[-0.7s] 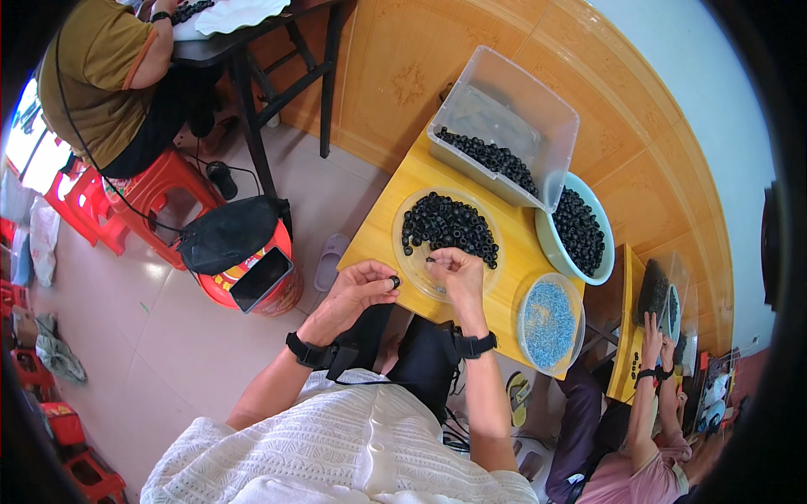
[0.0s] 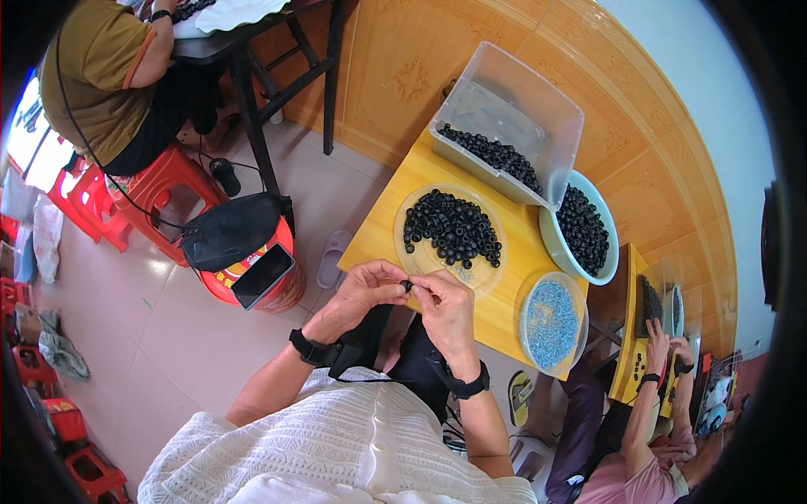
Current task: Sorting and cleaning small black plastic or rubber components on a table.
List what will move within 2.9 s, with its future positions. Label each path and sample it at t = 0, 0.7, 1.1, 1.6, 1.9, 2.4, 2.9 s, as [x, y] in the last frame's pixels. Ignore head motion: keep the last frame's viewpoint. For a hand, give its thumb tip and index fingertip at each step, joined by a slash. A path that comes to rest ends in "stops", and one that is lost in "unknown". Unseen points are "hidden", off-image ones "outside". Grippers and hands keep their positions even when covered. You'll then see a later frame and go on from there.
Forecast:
left hand: [402, 289]/[405, 278] [409, 293]/[410, 278] [408, 289]/[412, 276] [412, 299]/[412, 285] stops
right hand: [418, 288]/[415, 278] [425, 291]/[422, 285] [434, 287]/[430, 281] [427, 294]/[422, 291] [432, 295]/[428, 289] stops

